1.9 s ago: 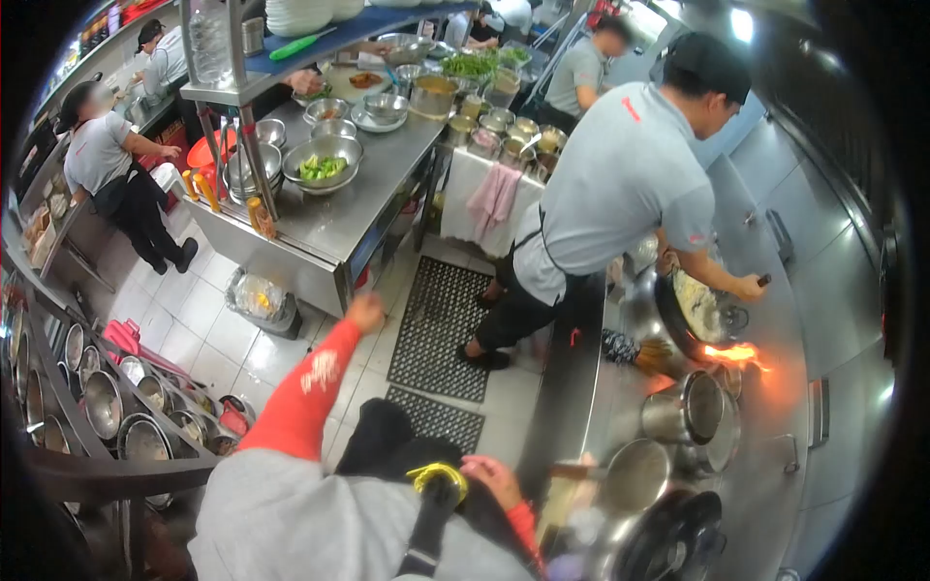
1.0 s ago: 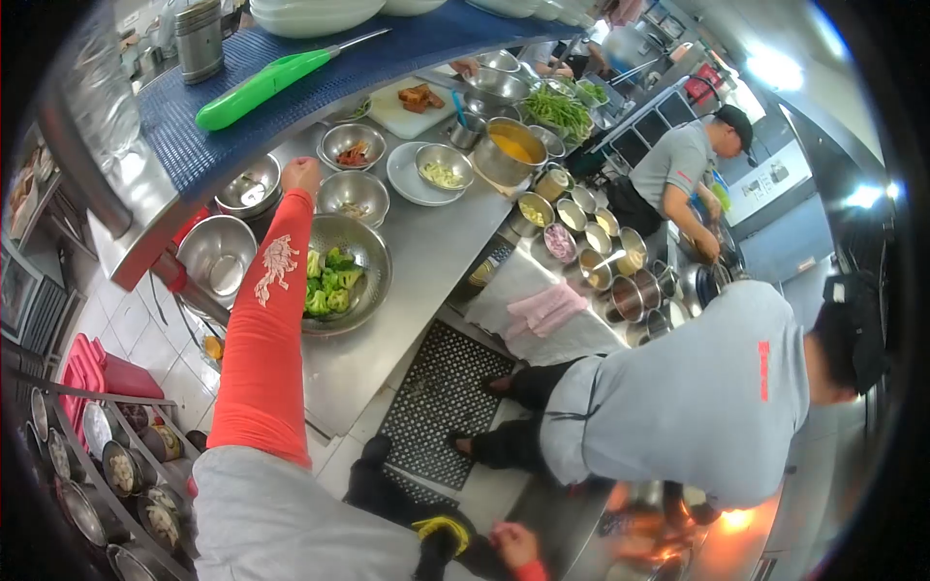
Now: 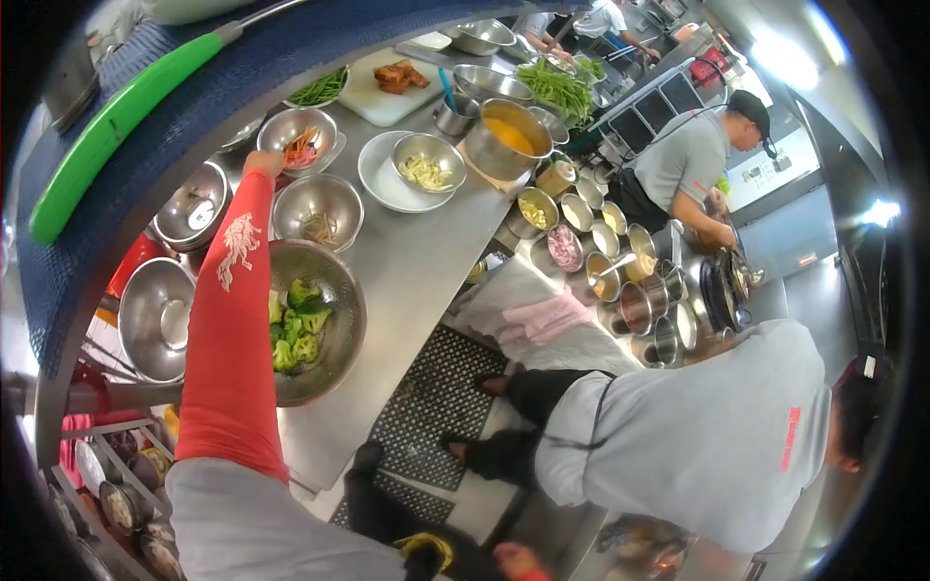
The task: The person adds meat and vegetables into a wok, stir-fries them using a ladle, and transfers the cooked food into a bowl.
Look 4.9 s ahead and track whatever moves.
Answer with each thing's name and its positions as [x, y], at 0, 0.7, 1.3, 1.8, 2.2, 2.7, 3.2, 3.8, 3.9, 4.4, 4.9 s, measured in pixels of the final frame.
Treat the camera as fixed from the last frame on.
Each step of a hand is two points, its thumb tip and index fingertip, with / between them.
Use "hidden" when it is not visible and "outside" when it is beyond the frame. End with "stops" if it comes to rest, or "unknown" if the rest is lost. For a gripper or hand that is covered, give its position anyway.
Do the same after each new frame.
small steel bowl: [296, 138] [288, 381] [286, 454] [285, 446] [284, 445] [281, 461] [263, 486] outside outside outside outside
wide-rimmed steel bowl: [315, 89] [315, 89] [315, 89] [315, 89] [373, 154] [439, 430] [322, 464] outside outside outside outside
meat pieces and carrot strips: [301, 148] [312, 403] [293, 455] [288, 446] [288, 445] [277, 463] [276, 490] outside outside outside outside
green beans: [315, 90] [315, 90] [315, 90] [315, 90] [372, 154] [438, 429] [323, 463] outside outside outside outside
left hand: [280, 157]/[281, 161] [252, 414]/[252, 384] [267, 474]/[261, 454] [267, 466]/[263, 448] [265, 463]/[254, 451] [242, 454]/[235, 456] [200, 485]/[199, 490] outside outside outside outside
right hand: [496, 549]/[496, 550] [411, 247]/[404, 252] [343, 167]/[338, 171] [347, 143]/[349, 150] [409, 178]/[407, 176] [486, 450]/[480, 438] [358, 479]/[356, 468] outside outside outside outside

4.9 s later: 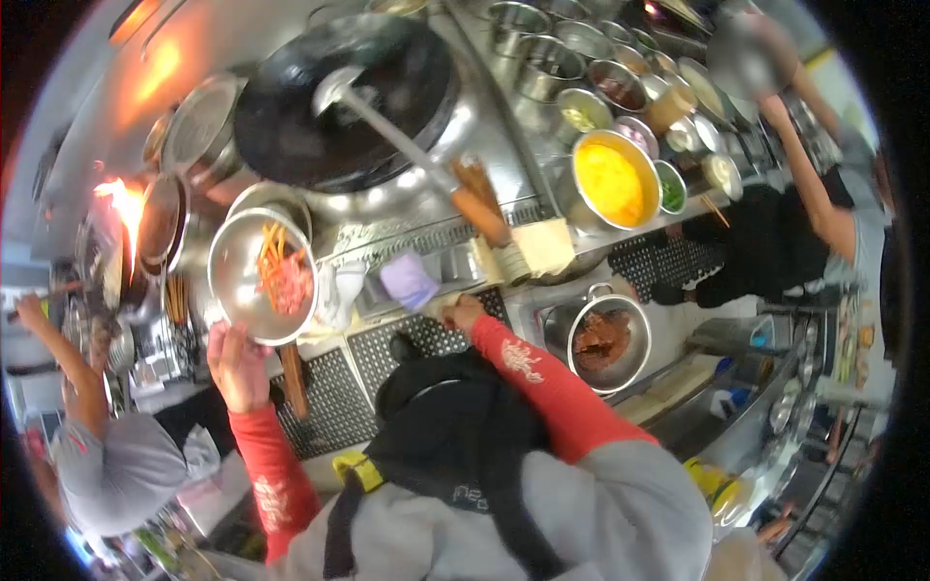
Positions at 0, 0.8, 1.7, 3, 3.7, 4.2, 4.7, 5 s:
small steel bowl: [263, 276] [318, 156] [332, 148] [308, 143] [208, 275] [220, 234] [252, 154] [290, 107]
meat pieces and carrot strips: [283, 273] [348, 142] [355, 135] [330, 133] [224, 270] [233, 236] [244, 164] [287, 146]
left hand: [238, 326]/[231, 328] [282, 188]/[276, 193] [306, 162]/[300, 169] [285, 177]/[288, 172] [198, 326]/[199, 320] [200, 286]/[200, 291] [240, 184]/[239, 199] [277, 132]/[276, 124]
right hand: [438, 309]/[439, 308] [647, 54]/[649, 57] [618, 66]/[620, 66] outside/[608, 1] [543, 309]/[538, 314] [451, 310]/[465, 310] [453, 211]/[443, 168] [482, 251]/[468, 194]

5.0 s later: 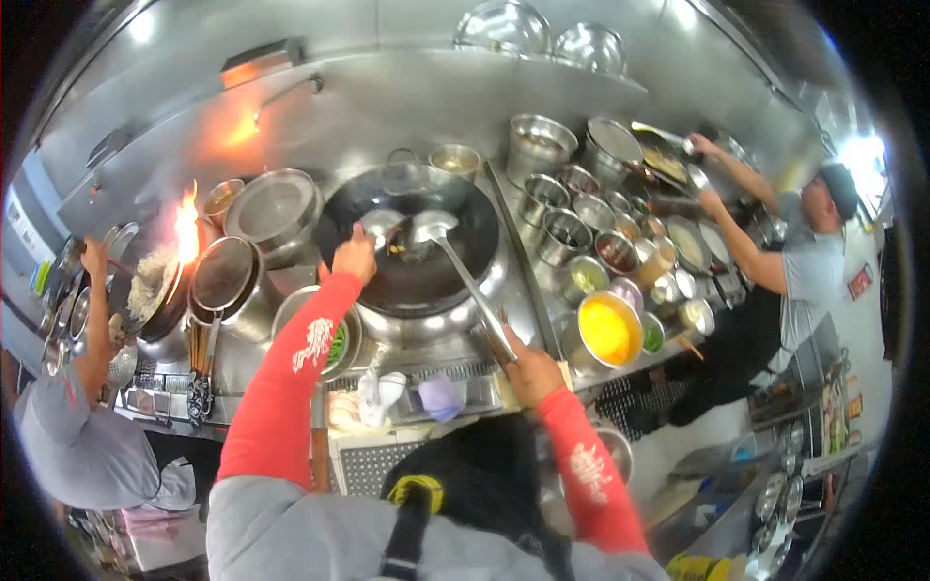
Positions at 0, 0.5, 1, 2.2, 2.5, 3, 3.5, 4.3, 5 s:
small steel bowl: [378, 229] [387, 229] [338, 273] hidden hidden hidden hidden hidden hidden
long metal ladle with wooden handle: [472, 290] [482, 296] [492, 257] hidden hidden [465, 278] [460, 299] [457, 286] [489, 257]
meat pieces and carrot strips: [374, 261] [422, 261] [422, 261] hidden hidden hidden [399, 302] [399, 276] [399, 255]
left hand: [363, 246]/[363, 239] [369, 243]/[365, 241] [326, 308]/[325, 320] unknown
right hand: [514, 368]/[509, 327] [527, 375]/[523, 337] [516, 320]/[513, 289] unknown

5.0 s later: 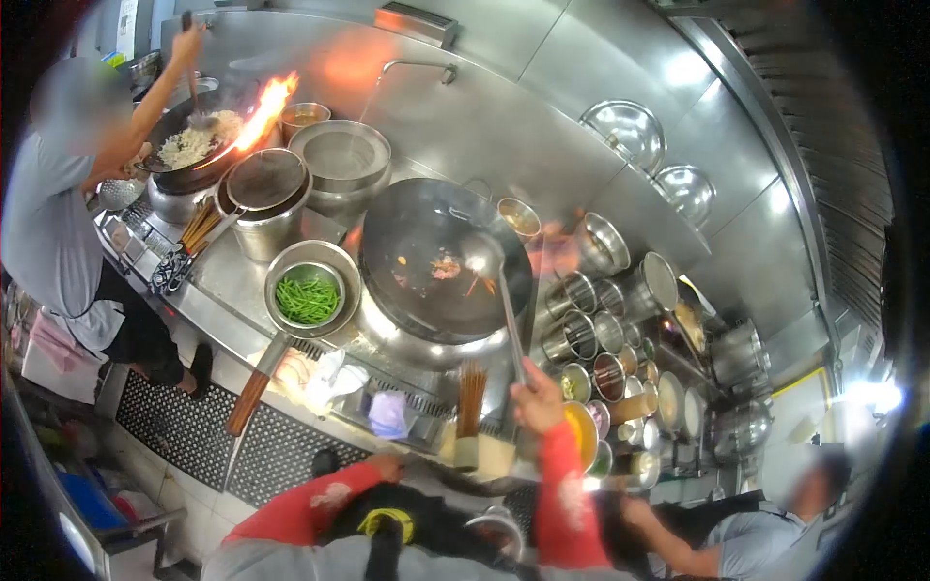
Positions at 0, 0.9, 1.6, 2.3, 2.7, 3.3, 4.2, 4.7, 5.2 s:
long metal ladle with wooden handle: [510, 320] [482, 322] [476, 332] [475, 349] [493, 329] [510, 327] [501, 334] [501, 336] [466, 349]
folded purple cloth: [388, 414] [388, 414] [388, 414] [444, 407] [480, 376] [477, 402] [471, 383] [403, 415] [404, 416]
meat pieces and carrot strips: [448, 270] [452, 277] [520, 294] [558, 316] [558, 316] [558, 316] [514, 307] [451, 278] [456, 282]
left hand: [402, 474]/[402, 466] [387, 478]/[386, 467] [345, 443]/[344, 436] [447, 407]/[444, 395] [484, 368]/[486, 365] [478, 371]/[496, 376] [477, 346]/[478, 359] [406, 412]/[390, 398] [395, 422]/[386, 390]
right hand: [515, 391]/[525, 362] [494, 398]/[502, 367] [480, 403]/[496, 384] [472, 433]/[508, 396] [484, 437]/[533, 399] [494, 436]/[547, 398] [477, 439]/[501, 401] [509, 402]/[518, 372] [492, 437]/[499, 394]

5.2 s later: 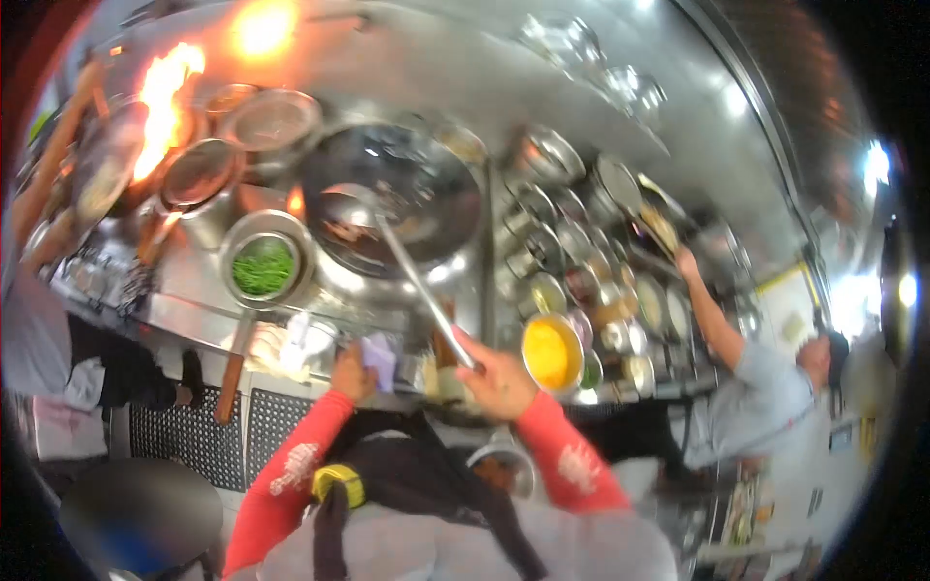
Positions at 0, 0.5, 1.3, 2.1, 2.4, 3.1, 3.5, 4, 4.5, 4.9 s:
wide-rimmed steel bowl: [263, 267] [263, 267] [263, 267] [263, 267] [263, 267] [263, 267] [263, 265] [249, 227] [374, 117] [343, 202]
long metal ladle with wooden handle: [414, 276] [415, 258] [431, 279] [434, 269] [444, 209] [430, 228] [452, 259] [458, 253] [476, 252] [453, 227]
meat pieces and carrot strips: [386, 211] [384, 215] [394, 176] [392, 209] [387, 212] [378, 208] [363, 228] [374, 215] [355, 230] [355, 230]
green beans: [262, 272] [262, 272] [262, 272] [262, 272] [262, 272] [262, 272] [264, 269] [252, 237] [391, 212] [391, 212]
left hand: [372, 368]/[355, 339] [329, 397]/[327, 386] [295, 395]/[294, 385] [318, 395]/[319, 385] [355, 393]/[355, 381] [266, 318]/[265, 315] [254, 292]/[255, 293] [230, 254]/[226, 258] [347, 152]/[353, 137] [312, 234]/[307, 245]
right hand: [460, 361]/[458, 315] [452, 326]/[449, 291] [490, 368]/[482, 326] [494, 344]/[484, 307] [465, 283]/[466, 256] [452, 291]/[454, 260] [486, 332]/[487, 303] [478, 322]/[482, 290] [511, 342]/[517, 309] [491, 300]/[492, 273]

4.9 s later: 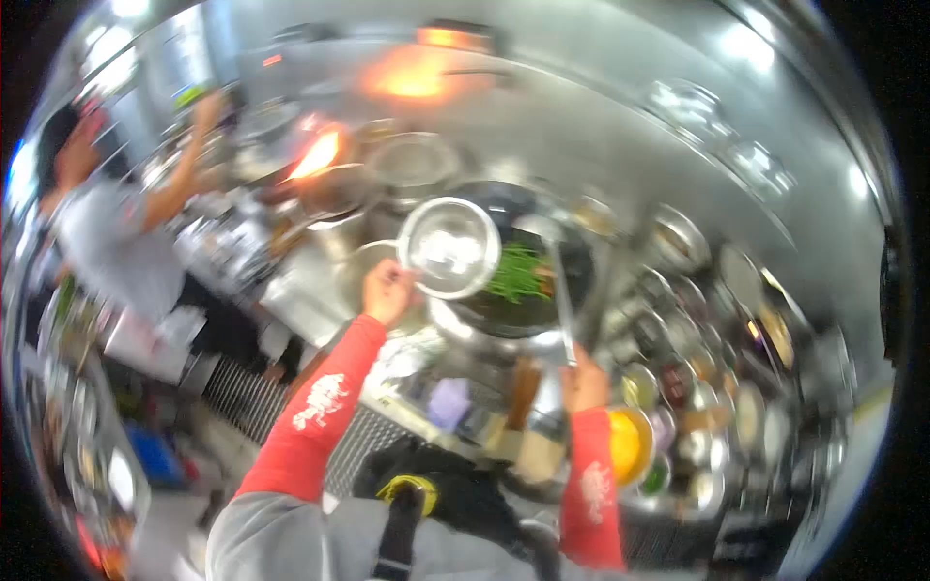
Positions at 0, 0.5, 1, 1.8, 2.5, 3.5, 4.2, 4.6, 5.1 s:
wide-rimmed steel bowl: [449, 248] [135, 423] [64, 476] hidden hidden hidden hidden hidden hidden
long metal ladle with wooden handle: [562, 298] [517, 285] hidden hidden [537, 316] stops
squeeze bottle of dark sauce: hidden hidden hidden hidden [699, 484] [551, 313] [605, 349] [710, 486] [705, 487]
white cloth: [404, 360] [404, 360] [404, 360] [404, 360] [404, 360] [404, 360] [398, 357] [395, 355] [382, 342]
left hand: [414, 270]/[407, 278] [152, 450]/[153, 448] [76, 479]/[75, 473] [294, 437]/[301, 434] [317, 463]/[313, 467] [328, 438]/[324, 439] [397, 376]/[395, 335] [388, 373]/[387, 330] [382, 335]/[406, 325]
right hand: [567, 374]/[576, 348] [434, 368]/[433, 342] [302, 398]/[308, 382] [478, 413]/[494, 394] [688, 470]/[706, 484] [550, 343]/[578, 308] [575, 362]/[619, 344] [693, 481]/[723, 489] [702, 464]/[711, 471]

